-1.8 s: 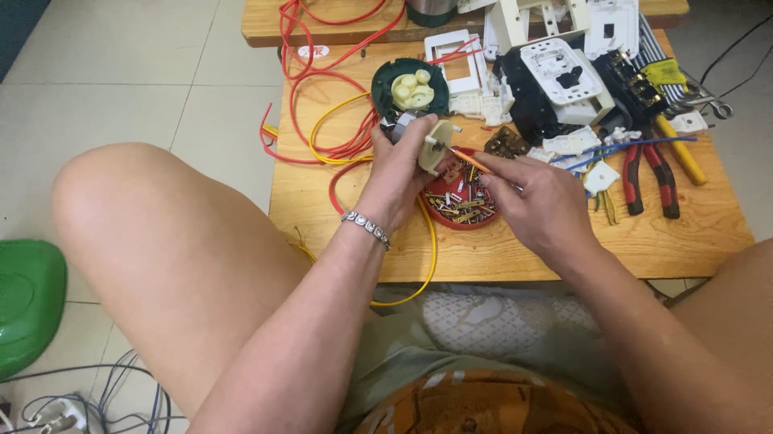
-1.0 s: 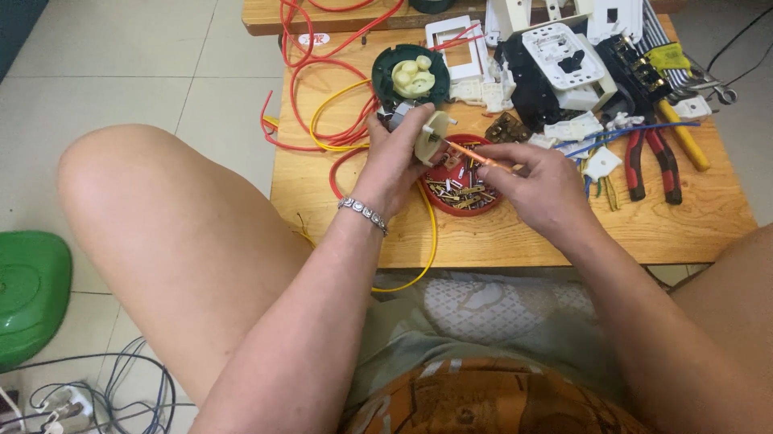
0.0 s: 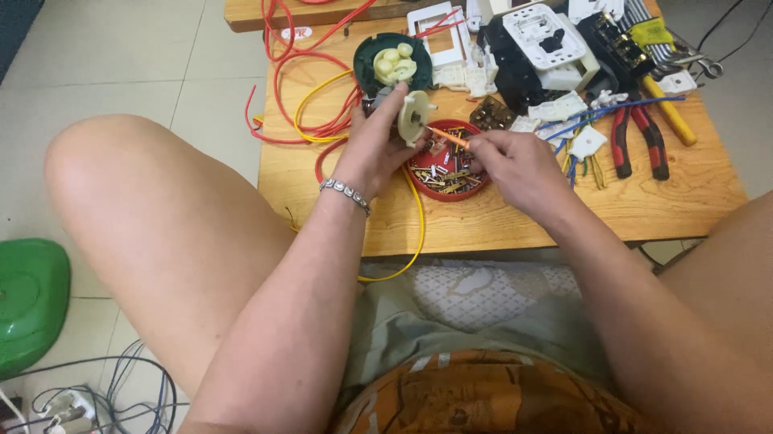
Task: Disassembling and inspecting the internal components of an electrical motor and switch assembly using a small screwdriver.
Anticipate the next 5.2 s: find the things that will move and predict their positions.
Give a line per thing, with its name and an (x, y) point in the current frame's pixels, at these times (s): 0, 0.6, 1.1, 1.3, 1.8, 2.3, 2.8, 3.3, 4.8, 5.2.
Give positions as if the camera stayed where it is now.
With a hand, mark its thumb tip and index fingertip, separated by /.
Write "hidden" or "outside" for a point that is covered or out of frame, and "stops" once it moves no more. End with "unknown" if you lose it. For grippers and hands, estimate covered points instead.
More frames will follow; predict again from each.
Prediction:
orange screwdriver: (458, 141) (468, 140) (460, 141) (471, 141) (459, 140) (473, 130) (469, 135) stops
left hand: (403, 79)/(382, 97) (404, 79)/(379, 96) (406, 81)/(379, 95) (407, 90)/(393, 94) (406, 90)/(394, 94) (405, 87)/(388, 96) (404, 87)/(390, 98) (404, 86)/(389, 98) (407, 86)/(391, 95) (416, 88)/(374, 80)
right hand: (476, 148)/(464, 152) (471, 156)/(468, 138) (480, 147)/(474, 147) (477, 157)/(475, 127) (479, 144)/(473, 150) (481, 142)/(478, 127) (478, 145)/(474, 135) stops

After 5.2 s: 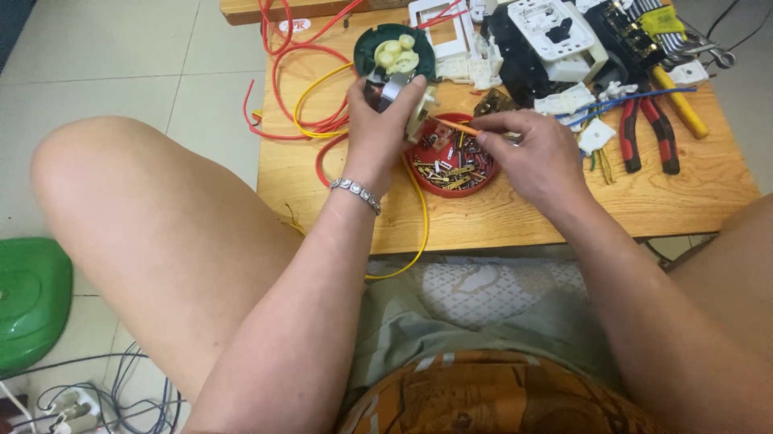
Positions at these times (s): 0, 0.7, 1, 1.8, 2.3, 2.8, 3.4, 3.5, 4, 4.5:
orange screwdriver: (470, 130) (466, 128) (471, 147) (467, 153) (472, 147) (471, 145) (458, 121) (453, 123) (452, 122) (450, 131)
small electric motor: (389, 89) (394, 87) (367, 79) (353, 83) (359, 84) (357, 84) (381, 83) (385, 90) (381, 90) (371, 81)
round cream plastic motor cover: (420, 113) (424, 111) (402, 94) (391, 98) (394, 100) (394, 99) (406, 72) (394, 59) (406, 81) (406, 89)
left hand: (420, 83)/(376, 75) (429, 83)/(382, 72) (392, 64)/(362, 68) (375, 66)/(347, 74) (382, 73)/(353, 77) (380, 72)/(356, 82) (364, 54)/(383, 60) (361, 55)/(393, 62) (379, 62)/(354, 46) (385, 64)/(360, 53)
right hand: (483, 139)/(479, 128) (485, 136)/(480, 125) (490, 155)/(485, 145) (484, 157)/(481, 147) (487, 151)/(486, 142) (486, 149)/(487, 143) (476, 134)/(475, 126) (472, 136)/(470, 129) (472, 135)/(467, 131) (470, 142)/(469, 142)

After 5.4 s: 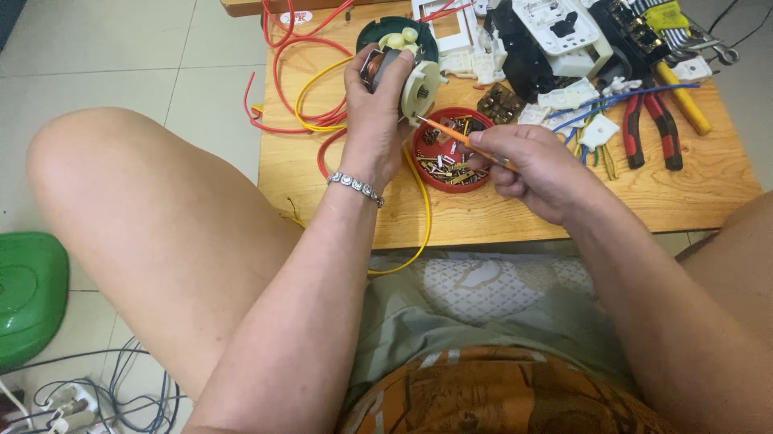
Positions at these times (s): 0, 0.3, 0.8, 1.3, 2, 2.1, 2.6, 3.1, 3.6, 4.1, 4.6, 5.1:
left hand: (404, 59)/(377, 43) (408, 60)/(375, 44) (406, 54)/(371, 54) (419, 61)/(370, 56) (423, 63)/(369, 51) (423, 63)/(369, 51) (427, 69)/(373, 50) (426, 66)/(373, 49) (426, 66)/(371, 49) (428, 68)/(373, 49) (424, 65)/(369, 52) (421, 65)/(363, 50)
right hand: (479, 138)/(475, 154) (474, 139)/(460, 140) (471, 152)/(465, 126) (473, 145)/(475, 129) (473, 139)/(472, 135) (478, 136)/(471, 141) (474, 146)/(473, 128) (479, 132)/(474, 159) (475, 148)/(470, 130) (472, 145)/(475, 132) stops

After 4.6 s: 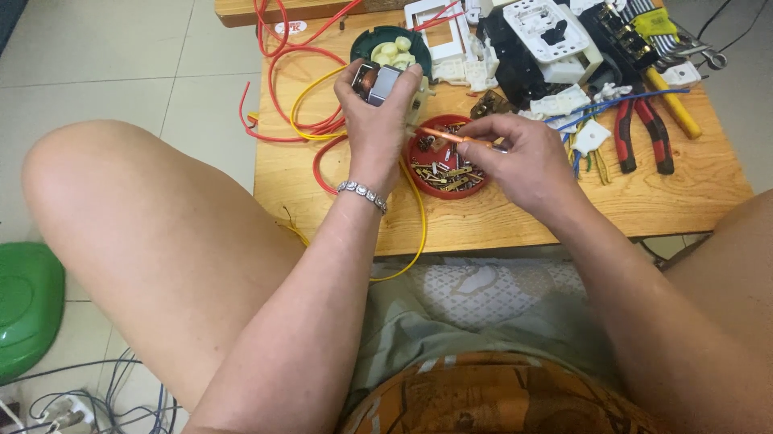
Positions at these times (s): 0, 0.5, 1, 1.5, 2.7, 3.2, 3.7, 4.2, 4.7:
orange screwdriver: (459, 139) (457, 137) (449, 140) (447, 141) (471, 122) (480, 113) (464, 127) (463, 123) (480, 113)
small electric motor: (378, 83) (375, 86) (372, 86) (381, 91) (393, 99) (365, 96) (358, 100) stops
round cream plastic motor cover: (418, 101) (414, 101) (414, 101) (428, 121) (439, 126) (450, 120) (436, 127) (435, 123) (449, 115)
left hand: (416, 74)/(362, 61) (414, 74)/(357, 59) (406, 71)/(354, 57) (409, 78)/(367, 63) (428, 79)/(381, 74) (388, 81)/(343, 70) (370, 85)/(338, 80) (372, 82)/(338, 80) (373, 79)/(339, 78)
right hand: (466, 151)/(463, 140) (466, 146)/(469, 138) (459, 151)/(459, 144) (461, 149)/(460, 144) (455, 143)/(453, 128) (467, 133)/(464, 137) (453, 141)/(456, 128) (447, 135)/(449, 136) (464, 128)/(465, 126)

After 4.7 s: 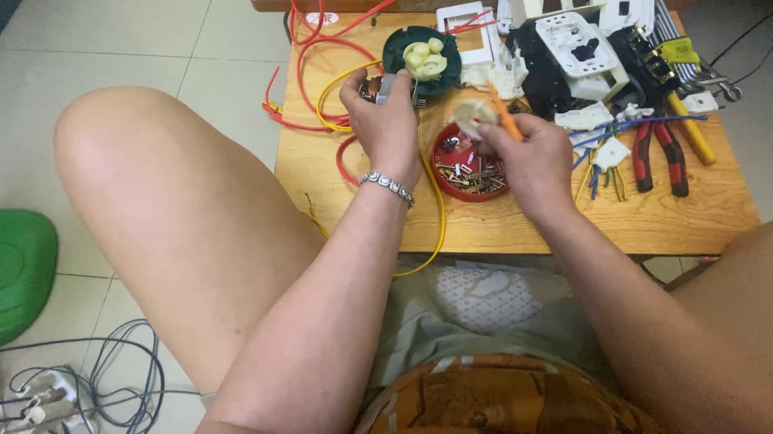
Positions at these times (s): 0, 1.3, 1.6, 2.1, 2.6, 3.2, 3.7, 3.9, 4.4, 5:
orange screwdriver: (505, 118) (515, 82) (512, 89) (499, 114) (485, 128) (463, 142) (451, 146) (450, 150) (464, 168) (473, 159)
small electric motor: (385, 90) (357, 91) (359, 92) (414, 88) (424, 120) (423, 123) (421, 117) (421, 117) (430, 119) (429, 117)
round cream plastic motor cover: (475, 117) (484, 97) (466, 108) stops
left hand: (405, 73)/(368, 70) (340, 75)/(331, 80) (336, 71)/(338, 74) (389, 55)/(412, 62) (408, 77)/(424, 89) (404, 86)/(425, 93) (411, 86)/(416, 93) (409, 87)/(409, 91) (419, 86)/(421, 88) (426, 91)/(416, 89)
right hand: (488, 131)/(488, 129) (506, 97)/(498, 109) (502, 106)/(500, 107) (507, 136)/(498, 130) (502, 153)/(484, 142) (472, 167)/(462, 153) (470, 164)/(452, 160) (470, 167)/(449, 163) (473, 168)/(463, 173) (477, 179)/(474, 155)

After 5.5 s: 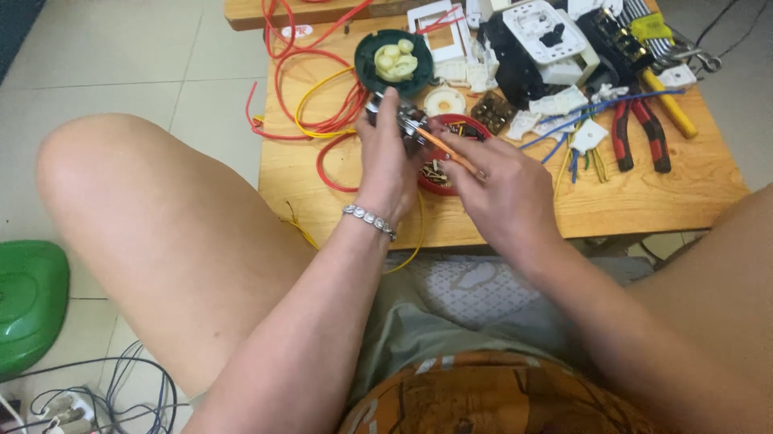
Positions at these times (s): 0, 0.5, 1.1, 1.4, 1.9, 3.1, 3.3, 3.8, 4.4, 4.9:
orange screwdriver: (449, 152) (457, 141) (462, 147) (466, 146) (468, 143) (466, 144) (463, 145) (460, 139) (460, 139) (453, 142)
left hand: (386, 87)/(380, 103) (405, 88)/(387, 75) (434, 82)/(383, 80) (439, 92)/(384, 79) (406, 88)/(384, 78) (415, 89)/(387, 84) (413, 89)/(386, 87) (414, 88)/(387, 86) (414, 85)/(381, 80) (406, 85)/(377, 82)
right hand: (446, 168)/(443, 139) (462, 162)/(458, 137) (462, 164)/(460, 137) (466, 166)/(469, 141) (469, 164)/(470, 135) (473, 161)/(472, 143) (482, 149)/(463, 157) (477, 156)/(470, 145) (465, 156)/(465, 140) (475, 153)/(460, 145)

